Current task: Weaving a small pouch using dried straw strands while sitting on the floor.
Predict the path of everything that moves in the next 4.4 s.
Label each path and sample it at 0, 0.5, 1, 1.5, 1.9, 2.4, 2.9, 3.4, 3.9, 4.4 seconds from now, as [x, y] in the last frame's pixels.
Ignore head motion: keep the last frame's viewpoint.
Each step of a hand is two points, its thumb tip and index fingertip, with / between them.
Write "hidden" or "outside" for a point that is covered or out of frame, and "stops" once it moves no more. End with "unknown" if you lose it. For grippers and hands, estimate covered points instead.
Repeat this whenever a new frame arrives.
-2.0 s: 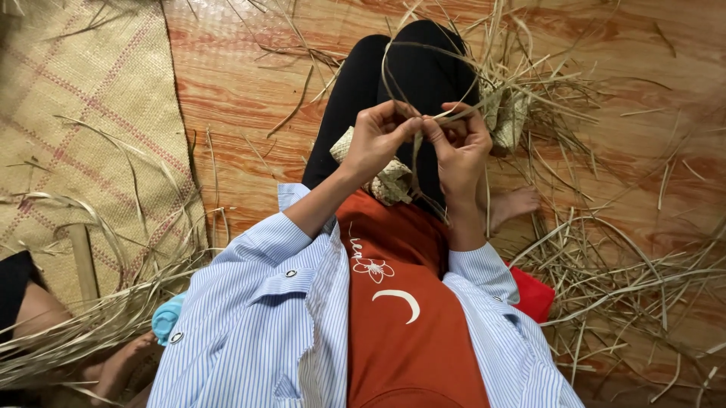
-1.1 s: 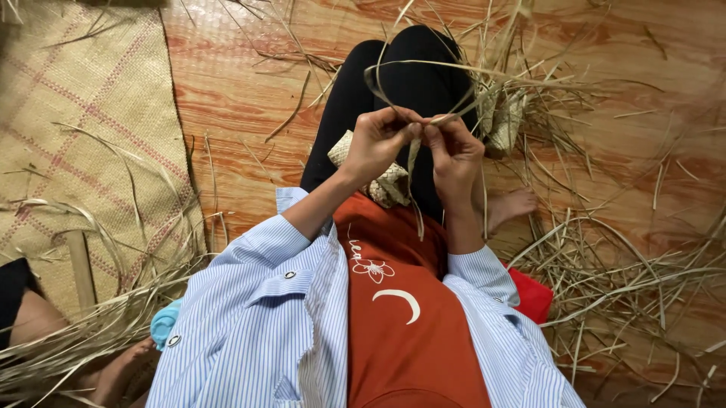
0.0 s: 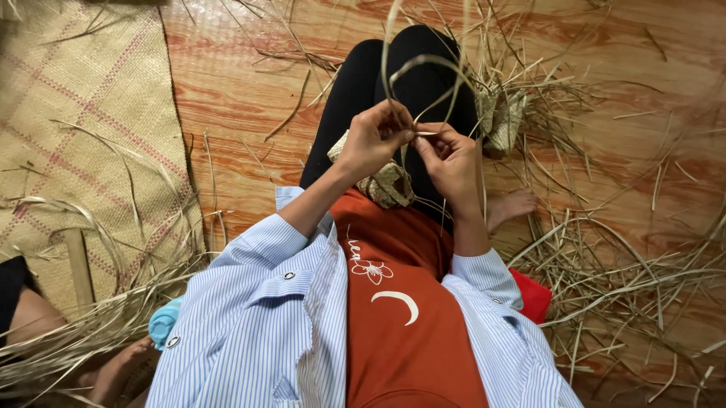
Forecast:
braided straw strands: [412, 134] [415, 126] [417, 125] [418, 124] [421, 124] [416, 126] [411, 133] [409, 133] [414, 136] [431, 153]
left hand: [415, 134]/[413, 125] [417, 127]/[415, 119] [420, 127]/[422, 118] [415, 121]/[418, 115] [417, 126]/[420, 117] [416, 128]/[412, 107] [412, 135]/[411, 126] [412, 129]/[408, 125] [417, 137]/[416, 135] [416, 149]/[425, 140]
right hand: [418, 137]/[419, 131] [419, 125]/[420, 124] [420, 124]/[420, 125] [418, 123]/[420, 129] [420, 123]/[422, 127] [417, 127]/[420, 128] [414, 134]/[415, 136] [413, 133]/[415, 135] [424, 131]/[431, 125] [585, 78]/[612, 49]

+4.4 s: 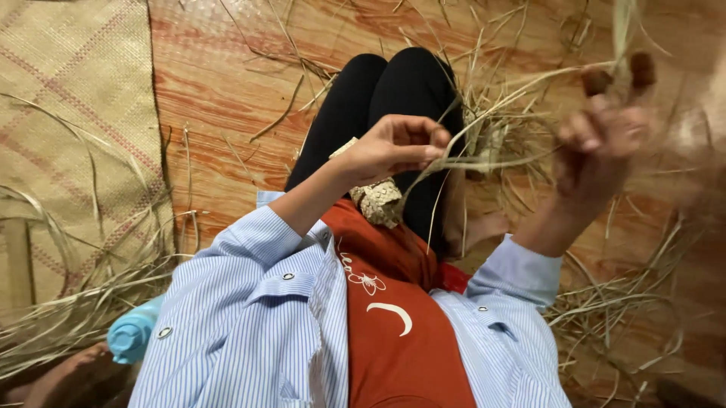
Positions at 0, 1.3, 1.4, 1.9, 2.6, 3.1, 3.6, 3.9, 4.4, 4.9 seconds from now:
braided straw strands: [444, 159] [342, 85] [361, 89] [433, 141] [429, 140] [424, 140] [425, 136] [436, 132] [429, 140] [429, 138]
left hand: [433, 153]/[442, 145] [339, 77]/[343, 70] [360, 86]/[365, 78] [433, 138]/[430, 132] [432, 139]/[434, 136] [424, 141]/[421, 135] [428, 133]/[426, 129] [431, 135]/[433, 124] [433, 142]/[430, 116] [430, 134]/[427, 129]

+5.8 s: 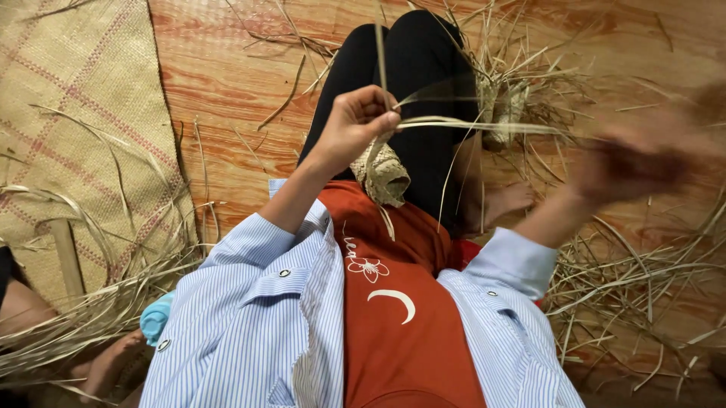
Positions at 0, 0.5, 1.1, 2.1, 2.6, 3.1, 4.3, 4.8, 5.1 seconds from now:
braided straw strands: [394, 122] [419, 110] [416, 109] [414, 118] [420, 125] [410, 106] [418, 117] [431, 110] [426, 118]
left hand: [401, 121]/[399, 111] [423, 110]/[417, 101] [421, 105]/[419, 101] [423, 124]/[419, 120] [426, 130]/[423, 130] [412, 108]/[413, 102] [423, 123]/[420, 114] [424, 117]/[429, 108] [428, 122]/[420, 107]
right hand: [695, 148]/[678, 169] [415, 121]/[418, 108] [420, 111]/[419, 109] [428, 115]/[427, 117] [439, 118]/[435, 119] [424, 115]/[431, 112] [425, 115]/[422, 118] [439, 108]/[434, 114] [431, 113]/[427, 122]

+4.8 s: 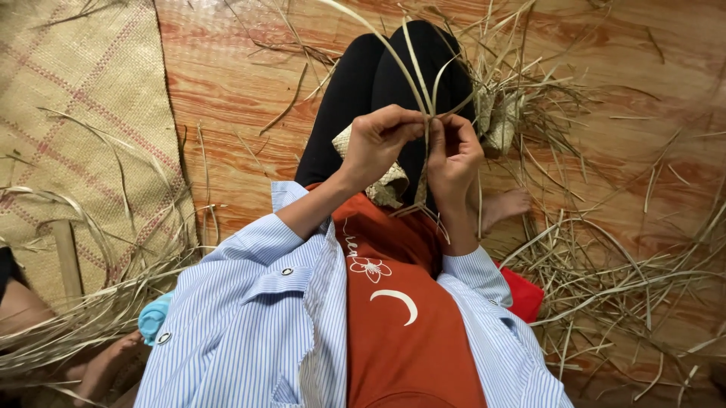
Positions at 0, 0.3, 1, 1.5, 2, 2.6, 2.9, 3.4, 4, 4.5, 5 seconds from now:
braided straw strands: [429, 120] [424, 127] [418, 133] [415, 131] [418, 132] [421, 132] [420, 133] [422, 129] [426, 130] [423, 131] [419, 128]
right hand: [437, 119]/[432, 124] [429, 123]/[425, 131] [417, 131]/[416, 134] [424, 130]/[427, 115] [428, 122]/[426, 129] [426, 128]/[425, 130] [431, 125]/[432, 127] [429, 126]/[425, 126] [432, 127]/[428, 130] [428, 128]/[422, 134] [425, 129]/[424, 128]

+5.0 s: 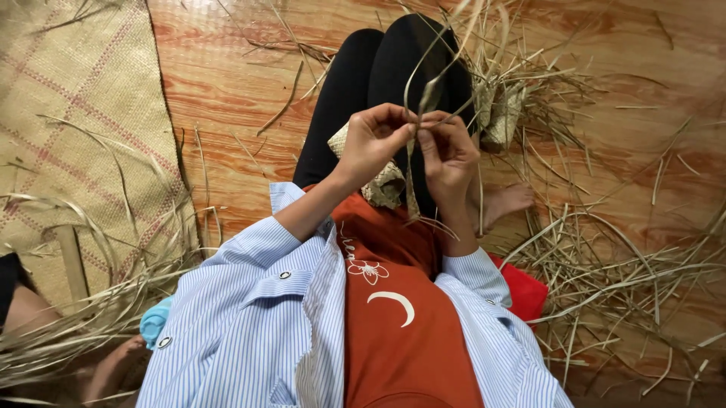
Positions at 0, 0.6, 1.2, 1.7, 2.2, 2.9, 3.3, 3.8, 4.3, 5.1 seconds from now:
braided straw strands: [415, 127] [421, 122] [406, 112] [413, 118] [418, 131] [407, 175] [431, 110] [424, 110] [405, 122] [357, 140]
small woven straw pouch: [375, 176] [375, 176] [375, 176] [375, 176] [375, 176] [375, 176] [375, 176] [375, 176] [375, 176] [372, 152]
left hand: [418, 129]/[415, 122] [420, 119]/[417, 115] [408, 105]/[404, 99] [412, 121]/[413, 115] [419, 137]/[422, 129] [405, 181]/[408, 182] [434, 118]/[435, 106] [426, 108]/[423, 100] [401, 114]/[403, 109] [353, 129]/[345, 142]
right hand: [421, 127]/[419, 127] [430, 121]/[460, 116] [389, 148]/[399, 153] [421, 119]/[422, 110] [428, 117]/[439, 114] [409, 191]/[406, 177] [435, 110]/[430, 108] [428, 110]/[430, 100] [421, 185]/[417, 171] [394, 180]/[396, 177]

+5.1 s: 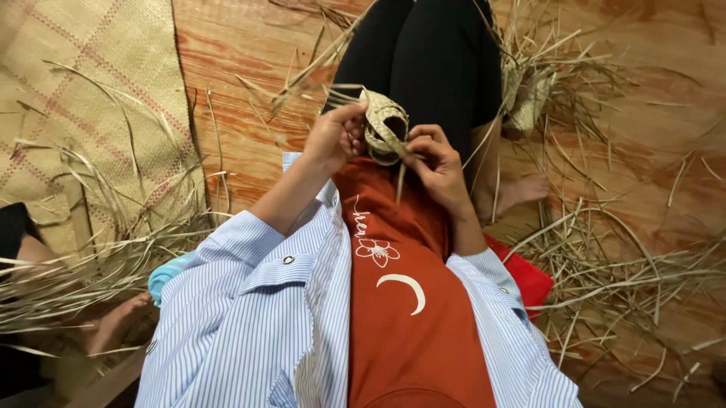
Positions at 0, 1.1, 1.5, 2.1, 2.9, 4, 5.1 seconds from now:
braided straw strands: [369, 113] [465, 100] [463, 97] [459, 100] [456, 96] [438, 90] [457, 137]
small woven straw pouch: [383, 127] [392, 163] stops
left hand: [365, 101]/[356, 115] [472, 96]/[468, 97] [468, 94]/[465, 93] [463, 99]/[457, 79] [455, 101]/[450, 69] [445, 93]/[442, 90] [440, 161]/[448, 152]
right hand: [403, 158]/[406, 155] [472, 97]/[476, 96] [468, 95]/[467, 98] [465, 94]/[466, 95] [461, 97]/[460, 95] [442, 105]/[441, 101] [547, 118]/[520, 74]

